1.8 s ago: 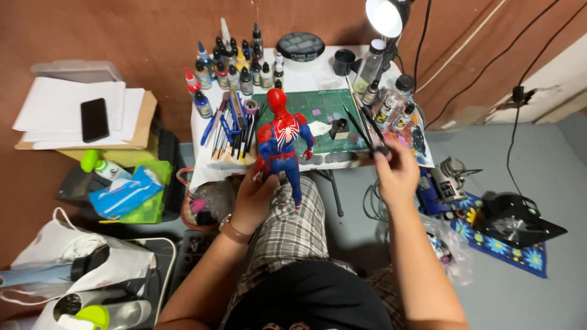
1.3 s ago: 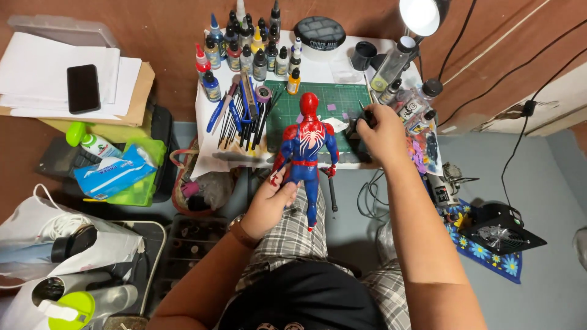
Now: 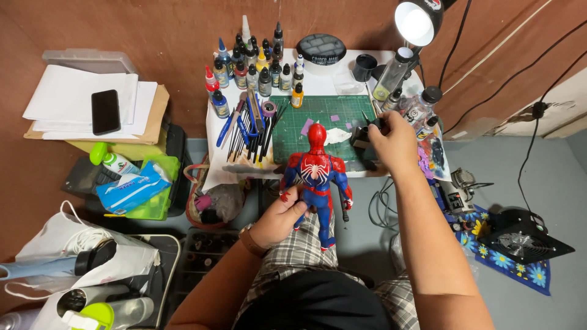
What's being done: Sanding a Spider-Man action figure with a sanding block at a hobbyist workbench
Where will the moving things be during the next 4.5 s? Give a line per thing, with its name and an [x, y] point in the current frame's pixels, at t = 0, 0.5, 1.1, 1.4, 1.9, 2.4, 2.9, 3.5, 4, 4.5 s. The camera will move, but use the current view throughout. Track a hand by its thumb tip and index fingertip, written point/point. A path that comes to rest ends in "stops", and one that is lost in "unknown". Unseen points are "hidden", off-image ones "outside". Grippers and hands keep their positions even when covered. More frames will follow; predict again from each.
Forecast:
Spider-Man action figure: [316, 181] [322, 183] [343, 205] [347, 211] [341, 213] [338, 199] [334, 187] [323, 187] [325, 188] [333, 199]
black bottle cap with brush applicator: [382, 126] [406, 121] [456, 197] [465, 208] [478, 214] [480, 212] [476, 208] [477, 209] [476, 210] [472, 212]
left hand: [307, 200]/[317, 195] [309, 201]/[318, 192] [321, 220]/[331, 202] [322, 223]/[330, 206] [321, 218]/[326, 204] [316, 215]/[312, 199] [309, 211]/[301, 194] [292, 208]/[294, 194] [297, 209]/[295, 194] [309, 216]/[306, 198]
right hand: [370, 128]/[377, 119] [402, 124]/[413, 112] [449, 208]/[466, 189] [458, 218]/[474, 200] [472, 226]/[487, 205] [473, 223]/[490, 205] [469, 217]/[486, 201] [469, 219]/[487, 203] [468, 219]/[487, 204] [464, 221]/[481, 205]

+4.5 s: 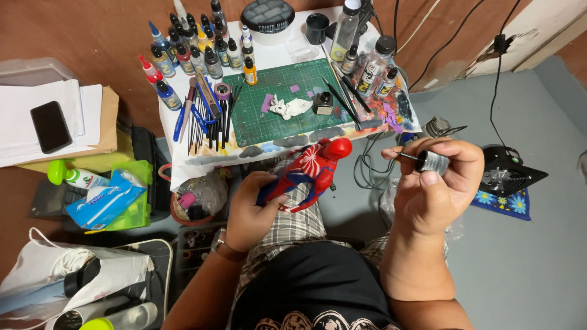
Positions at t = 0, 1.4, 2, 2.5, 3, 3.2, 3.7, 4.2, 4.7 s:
Spider-Man action figure: [304, 174] [322, 185] [325, 185] [327, 189] stops
black bottle cap with brush applicator: [432, 162] [416, 163] [418, 157] [405, 174] [403, 180] [400, 182] [390, 187] stops
left hand: [283, 196]/[276, 179] [298, 209]/[300, 193] [298, 209]/[300, 195] [300, 214]/[299, 198] [302, 215]/[301, 196] [302, 214]/[303, 198] [303, 211]/[302, 196] [299, 209]/[297, 196] [299, 208]/[298, 194]
right hand: [425, 173]/[440, 153] [415, 170]/[425, 152] [421, 166]/[425, 142] [392, 182]/[411, 163] [390, 186]/[410, 169] [388, 187]/[407, 172] [372, 191]/[395, 174] stops

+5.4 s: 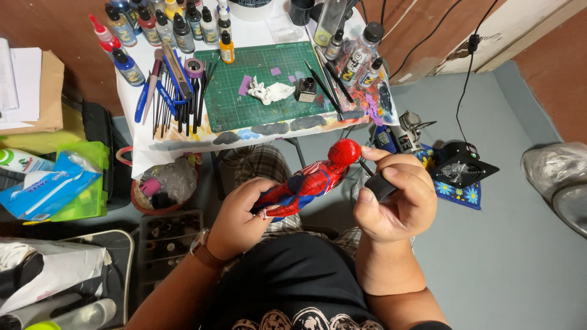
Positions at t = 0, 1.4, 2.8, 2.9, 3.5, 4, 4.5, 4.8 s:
left hand: [280, 203]/[278, 188] [280, 204]/[281, 191] [283, 210]/[283, 192] [283, 212]/[284, 193] [287, 209]/[286, 190] stops

